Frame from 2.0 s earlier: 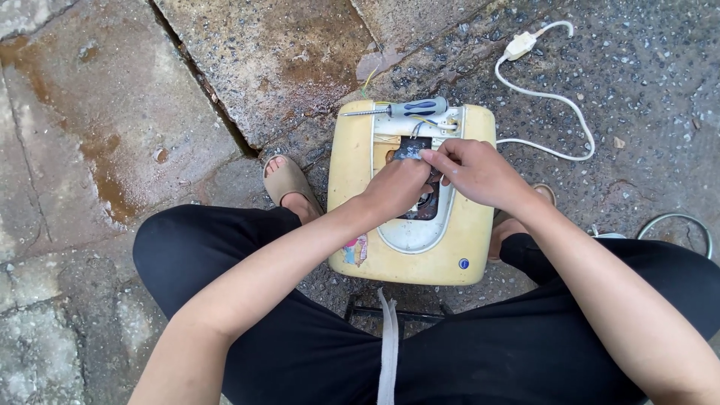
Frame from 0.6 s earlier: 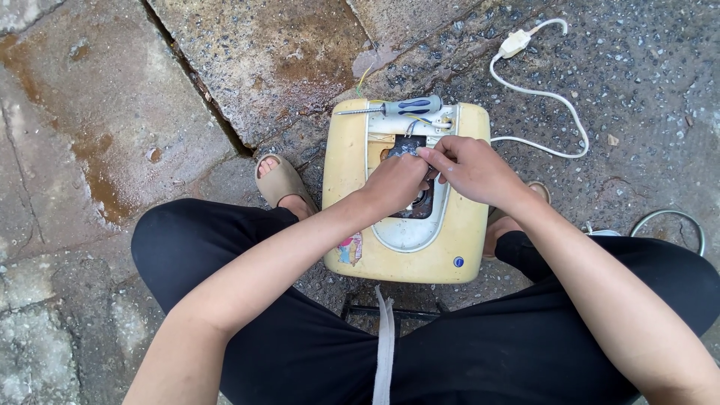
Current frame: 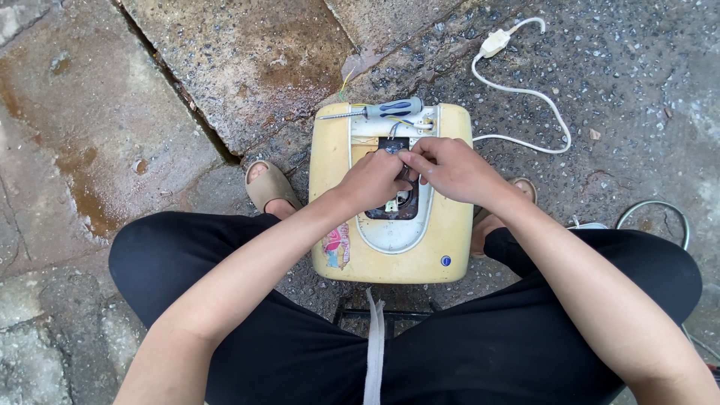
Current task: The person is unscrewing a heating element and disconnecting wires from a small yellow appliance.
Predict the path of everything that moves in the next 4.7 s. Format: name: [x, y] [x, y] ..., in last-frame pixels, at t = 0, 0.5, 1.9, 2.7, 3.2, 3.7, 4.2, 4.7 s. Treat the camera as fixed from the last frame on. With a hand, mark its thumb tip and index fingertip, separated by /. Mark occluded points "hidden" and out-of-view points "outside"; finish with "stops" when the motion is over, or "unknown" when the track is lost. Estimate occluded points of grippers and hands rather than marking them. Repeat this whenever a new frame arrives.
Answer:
left hand: [410, 184]/[400, 176] [401, 181]/[392, 170] [400, 181]/[397, 163] [397, 180]/[398, 162] [397, 180]/[399, 159] stops
right hand: [409, 154]/[410, 170] [403, 161]/[396, 171] [398, 169]/[392, 162] [403, 170]/[399, 161] stops

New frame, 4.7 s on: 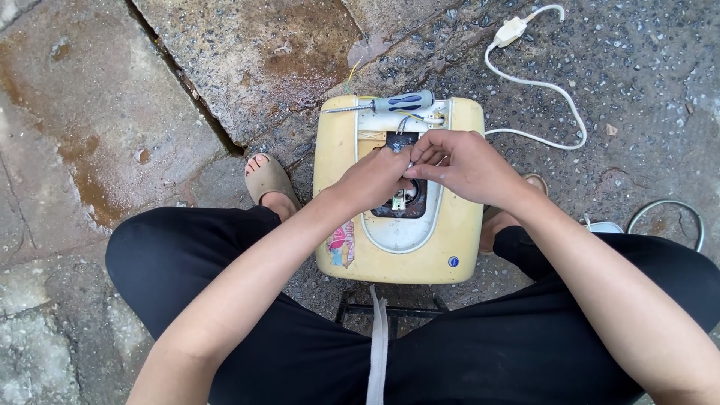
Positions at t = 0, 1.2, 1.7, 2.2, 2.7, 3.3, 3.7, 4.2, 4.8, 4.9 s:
left hand: [407, 185]/[408, 154] [406, 186]/[405, 167] [408, 187]/[408, 177] [405, 181]/[405, 168] [404, 180]/[404, 158] [409, 185]/[406, 156] [411, 186]/[408, 159] [403, 181]/[401, 161] stops

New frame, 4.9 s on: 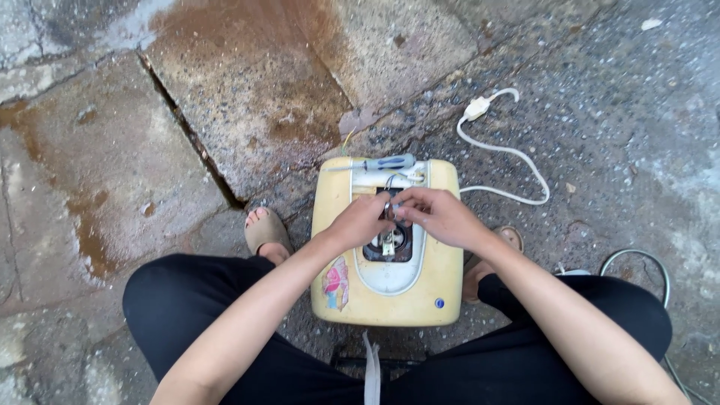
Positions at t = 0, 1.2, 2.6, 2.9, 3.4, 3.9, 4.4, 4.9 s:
right hand: [401, 210]/[390, 203] [397, 218]/[399, 214] [412, 210]/[403, 206] [411, 210]/[403, 206] [407, 211]/[400, 210] [404, 215]/[401, 213] stops

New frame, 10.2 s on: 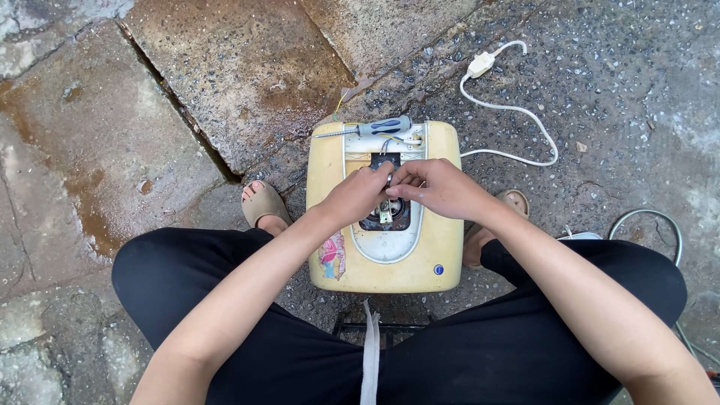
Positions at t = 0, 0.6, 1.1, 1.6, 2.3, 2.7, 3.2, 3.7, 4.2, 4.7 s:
left hand: [389, 193]/[389, 179] [399, 198]/[393, 184] [398, 196]/[392, 181] [393, 194]/[390, 183] [390, 195]/[389, 183] [395, 194]/[391, 186] [400, 196]/[398, 186] [396, 198]/[390, 201] [406, 187]/[396, 193] [392, 193]/[385, 192]
right hand: [394, 190]/[390, 188] [400, 185]/[396, 186] [399, 179]/[397, 180] [398, 185]/[395, 185] [397, 187]/[394, 185] [399, 186]/[394, 182] [394, 182]/[397, 185] [398, 184]/[404, 185] [409, 179]/[407, 176] [395, 185]/[392, 182]

